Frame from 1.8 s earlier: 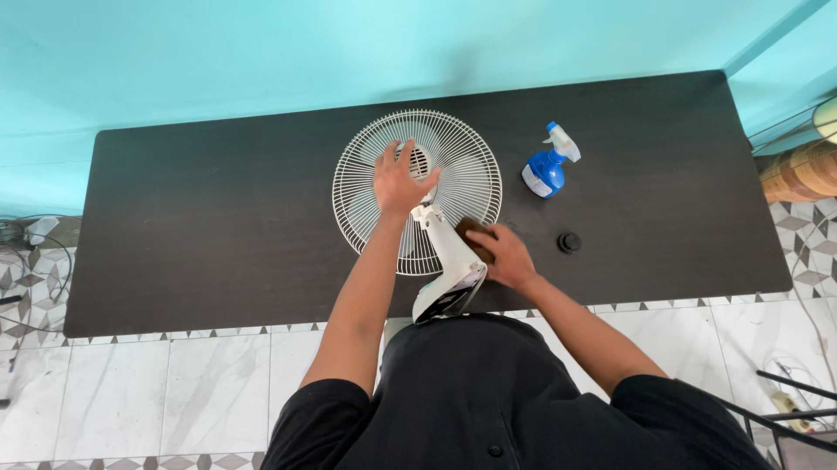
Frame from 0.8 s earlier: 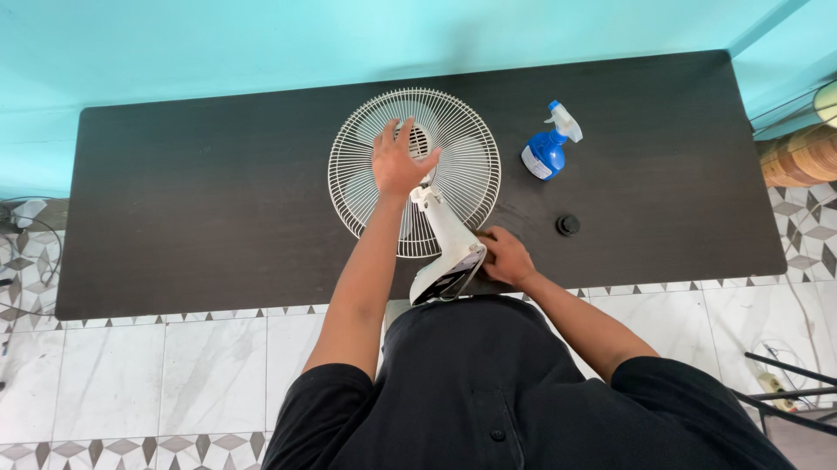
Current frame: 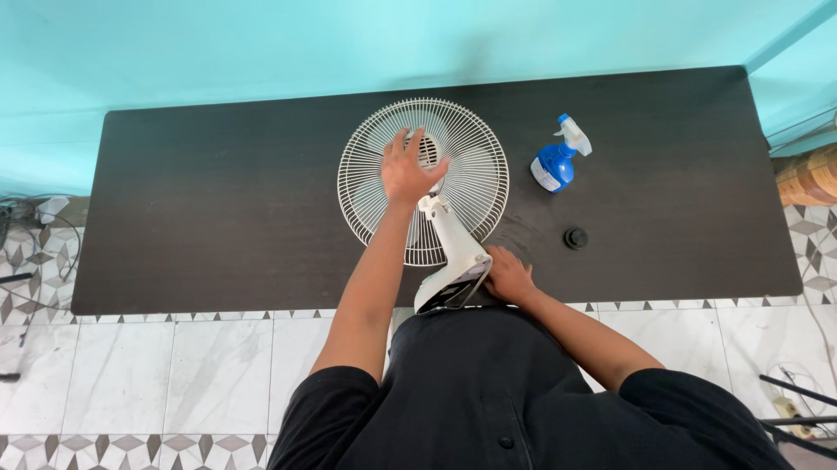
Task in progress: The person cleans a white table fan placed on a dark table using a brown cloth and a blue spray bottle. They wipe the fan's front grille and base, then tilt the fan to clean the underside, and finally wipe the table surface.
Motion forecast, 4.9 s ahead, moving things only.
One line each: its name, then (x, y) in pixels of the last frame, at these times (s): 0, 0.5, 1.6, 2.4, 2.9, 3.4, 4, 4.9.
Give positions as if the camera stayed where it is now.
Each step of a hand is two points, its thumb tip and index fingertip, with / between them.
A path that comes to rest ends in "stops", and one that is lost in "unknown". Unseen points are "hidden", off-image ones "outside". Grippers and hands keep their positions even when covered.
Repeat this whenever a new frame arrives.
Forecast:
brown cloth: (490, 268) (483, 220) (473, 217) (495, 262) (464, 215) (499, 252) (480, 276) (463, 220)
right hand: (481, 278)/(479, 256) (492, 239)/(487, 211) (482, 235)/(474, 207) (498, 275)/(486, 252) (464, 241)/(455, 217) (508, 263)/(489, 236) (469, 266)/(474, 245) (464, 250)/(457, 229)

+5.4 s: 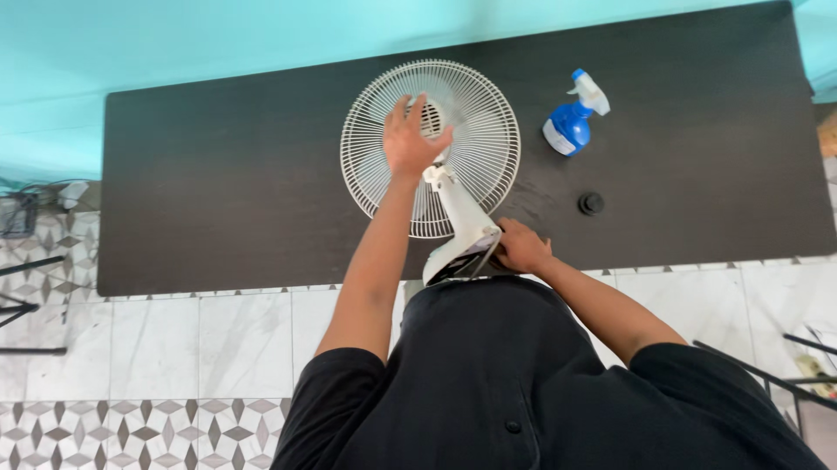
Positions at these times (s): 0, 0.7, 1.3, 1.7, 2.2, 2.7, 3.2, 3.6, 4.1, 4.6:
brown cloth: (500, 251) (472, 199) (499, 223) (470, 181) (500, 246) (468, 176) (494, 257) (488, 200) (464, 218) (493, 201)
right hand: (496, 249)/(488, 235) (470, 222)/(467, 205) (497, 226)/(489, 203) (470, 204)/(464, 173) (497, 250)/(491, 235) (475, 197)/(464, 169) (482, 256)/(483, 232) (492, 215)/(490, 191) (472, 232)/(470, 205) (500, 218)/(497, 192)

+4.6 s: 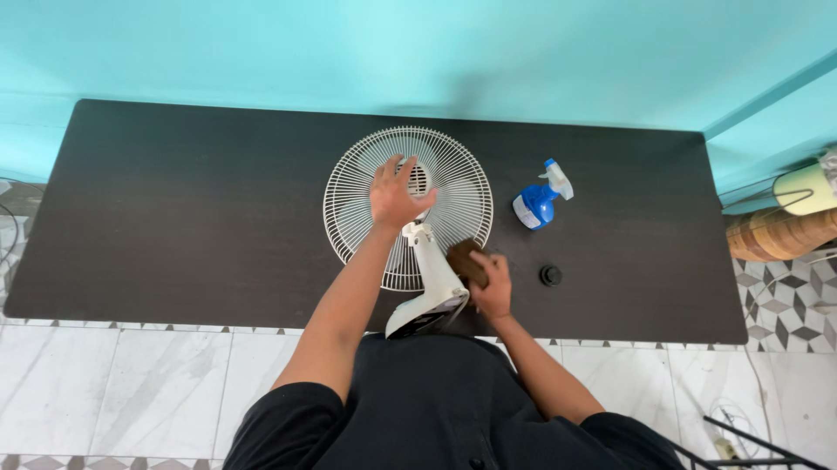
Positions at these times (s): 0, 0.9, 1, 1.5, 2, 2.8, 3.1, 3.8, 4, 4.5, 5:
brown cloth: (467, 261) (473, 289) (481, 269) (443, 254) (453, 281) (453, 279) (462, 296) (433, 269) (432, 287) (440, 268) (448, 249)
right hand: (470, 278)/(472, 253) (469, 302)/(475, 283) (488, 283)/(492, 258) (441, 281)/(438, 261) (450, 300)/(452, 277) (448, 305)/(445, 283) (457, 316)/(455, 299) (433, 287)/(439, 268) (442, 309)/(442, 285) (454, 313)/(454, 300) (440, 272)/(441, 243)

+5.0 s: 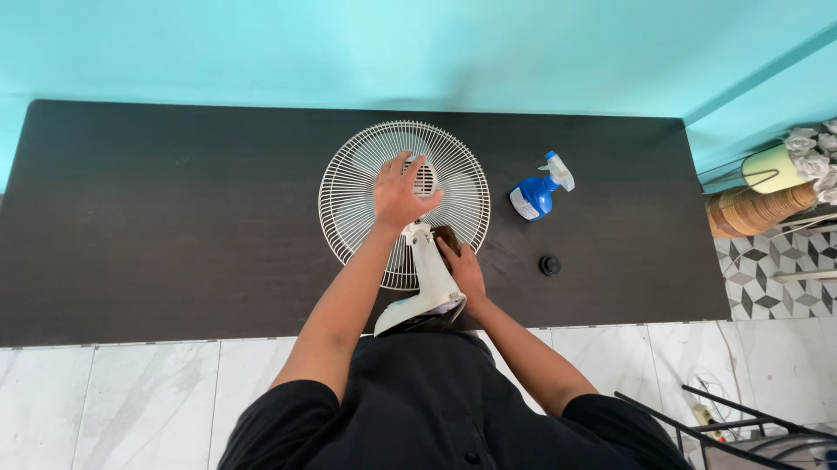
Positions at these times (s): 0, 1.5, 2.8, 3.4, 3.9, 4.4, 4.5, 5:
white table fan: (407, 209) (406, 209) (411, 215) (408, 218) (412, 176) (411, 148) (417, 155) (443, 183)
brown cloth: (447, 243) (429, 279) (516, 256) stops
left hand: (438, 191)/(422, 158) (434, 191)/(419, 158) (318, 221)/(316, 226) (319, 202)/(328, 225) (306, 157)/(310, 171) (262, 160)/(292, 158) (271, 175)/(298, 179) (301, 174)/(321, 189)
right hand: (438, 266)/(438, 237) (436, 293)/(439, 276) (431, 250)/(446, 239) (414, 263)/(414, 245) (427, 242)/(432, 217) (401, 208)/(407, 185) (400, 213)/(407, 190) (408, 222)/(417, 198)

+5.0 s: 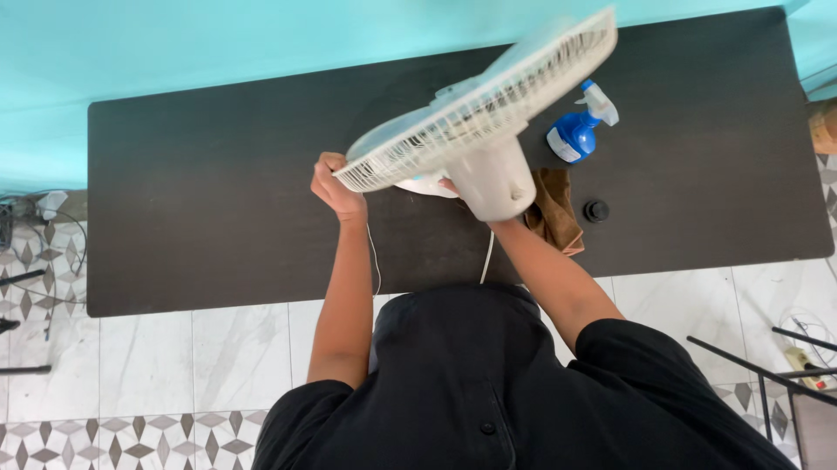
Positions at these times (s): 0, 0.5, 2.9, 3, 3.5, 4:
white table fan: (473, 137) (466, 137) (459, 136) (454, 132) (452, 170) (440, 167)
left hand: (318, 162)/(342, 172) (313, 168)/(339, 181) (437, 189)/(456, 180) (431, 190)/(453, 177) (437, 219)/(458, 200) (426, 220)/(443, 199)
right hand: (443, 184)/(450, 156) (447, 182)/(453, 152) (682, 151)/(700, 120) (575, 203)/(578, 161) (485, 244)/(503, 175) (560, 191)/(558, 196)

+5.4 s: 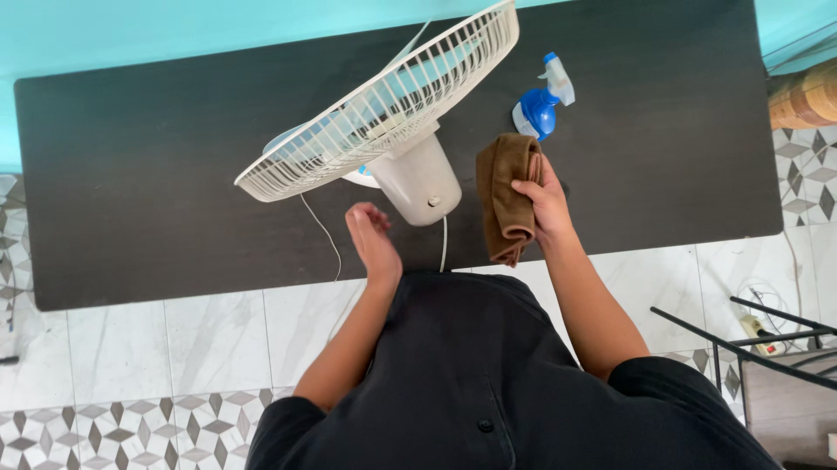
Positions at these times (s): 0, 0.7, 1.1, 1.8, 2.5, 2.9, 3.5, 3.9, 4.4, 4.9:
brown cloth: (509, 196) (511, 171) (564, 169) (550, 170) (536, 172) (532, 173) (532, 176) (541, 175) (553, 175) (530, 204)
blue spray bottle: (539, 107) (539, 107) (539, 107) (539, 107) (539, 107) (539, 107) (539, 107) (539, 107) (539, 107) (553, 95)
left hand: (365, 208)/(380, 204) (549, 181)/(560, 155) (566, 172)/(570, 151) (586, 145)/(583, 101) (556, 174)/(555, 160) (555, 174)/(553, 160) (549, 176)/(547, 159) (549, 175)/(547, 160) (547, 174)/(544, 157) (524, 183)/(529, 176)
right hand: (515, 185)/(519, 150) (559, 177)/(572, 155) (462, 263)/(455, 198) (521, 173)/(530, 119) (535, 194)/(565, 128) (537, 205)/(560, 139) (536, 202)/(559, 136) (532, 202)/(552, 136) (572, 147)/(594, 107) (544, 93)/(556, 74)

